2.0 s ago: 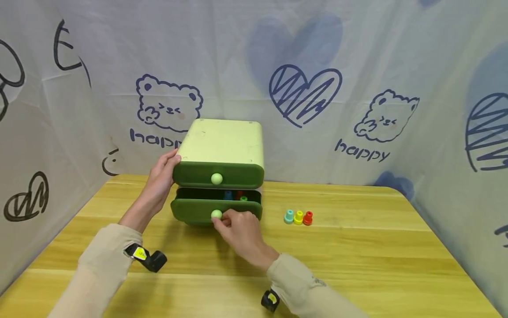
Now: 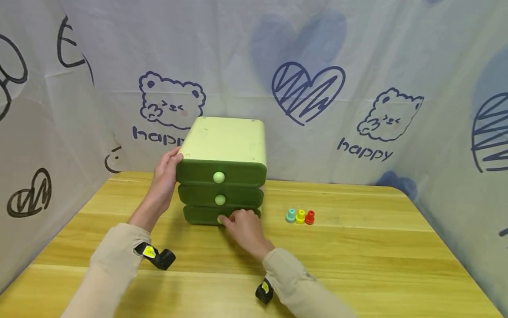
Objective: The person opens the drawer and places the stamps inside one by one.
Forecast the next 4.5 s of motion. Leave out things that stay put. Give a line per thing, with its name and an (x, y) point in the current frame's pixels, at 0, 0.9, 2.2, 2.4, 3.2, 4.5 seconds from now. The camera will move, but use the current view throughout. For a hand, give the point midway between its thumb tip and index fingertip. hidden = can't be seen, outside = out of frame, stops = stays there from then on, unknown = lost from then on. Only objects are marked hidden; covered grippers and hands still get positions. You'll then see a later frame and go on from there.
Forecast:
green drawer with round knob: (219, 216) (220, 215) (218, 229) (218, 232) (218, 240) (218, 239)
right hand: (225, 221) (220, 224) (215, 242) (215, 245) (213, 260) (294, 203)

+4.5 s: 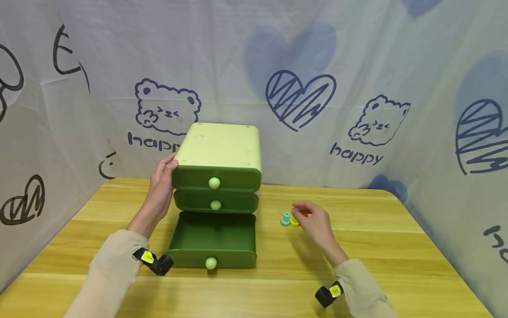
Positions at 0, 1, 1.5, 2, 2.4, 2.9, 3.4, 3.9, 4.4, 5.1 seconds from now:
red stamp: hidden (305, 220) (306, 219) (302, 209) (290, 210) (272, 216) (257, 223) (238, 229) (225, 233) (223, 237)
right hand: (288, 207) (299, 214) (301, 214) (297, 205) (286, 205) (267, 211) (252, 217) (234, 225) (223, 229) (221, 232)

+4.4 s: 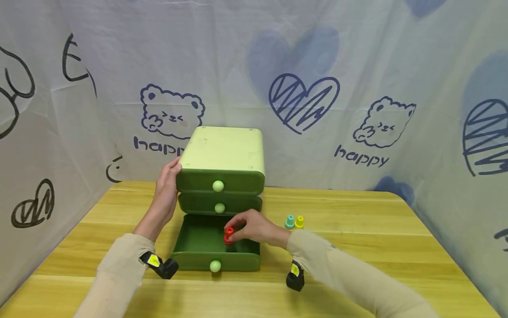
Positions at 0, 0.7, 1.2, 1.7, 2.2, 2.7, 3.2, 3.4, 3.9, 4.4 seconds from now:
yellow stamp: (299, 222) (299, 222) (299, 222) (299, 222) (299, 222) (299, 222) (300, 223) (300, 223) (300, 221) (287, 228)
right hand: (227, 232) (225, 235) (231, 231) (251, 218) (289, 204) (296, 213) (297, 218) (297, 219) (297, 216) (286, 222)

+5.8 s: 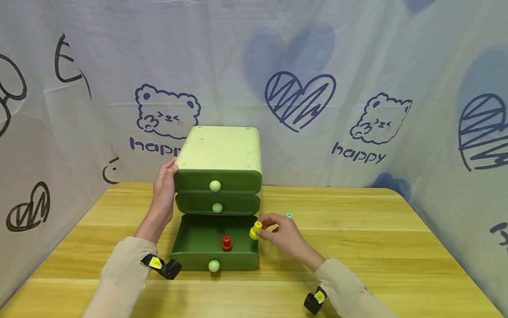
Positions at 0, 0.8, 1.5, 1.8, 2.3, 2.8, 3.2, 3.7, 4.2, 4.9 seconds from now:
yellow stamp: (256, 231) (234, 233) (226, 236) stops
light teal stamp: (289, 216) (289, 216) (289, 216) (289, 216) (289, 216) (289, 216) (289, 216) (287, 221) (286, 222) (272, 224)
right hand: (255, 225) (235, 227) (227, 230) (228, 229) (233, 226) (259, 216) (281, 210) (284, 213) (282, 215) (269, 218)

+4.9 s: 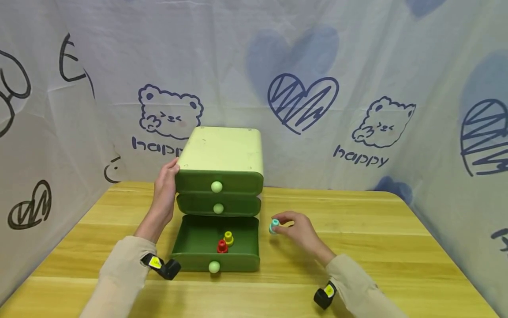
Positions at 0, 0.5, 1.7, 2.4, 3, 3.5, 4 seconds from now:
light teal stamp: (274, 226) (258, 233) (238, 244) stops
right hand: (270, 220) (254, 225) (236, 236) (231, 235) (217, 270) (216, 268) (218, 246)

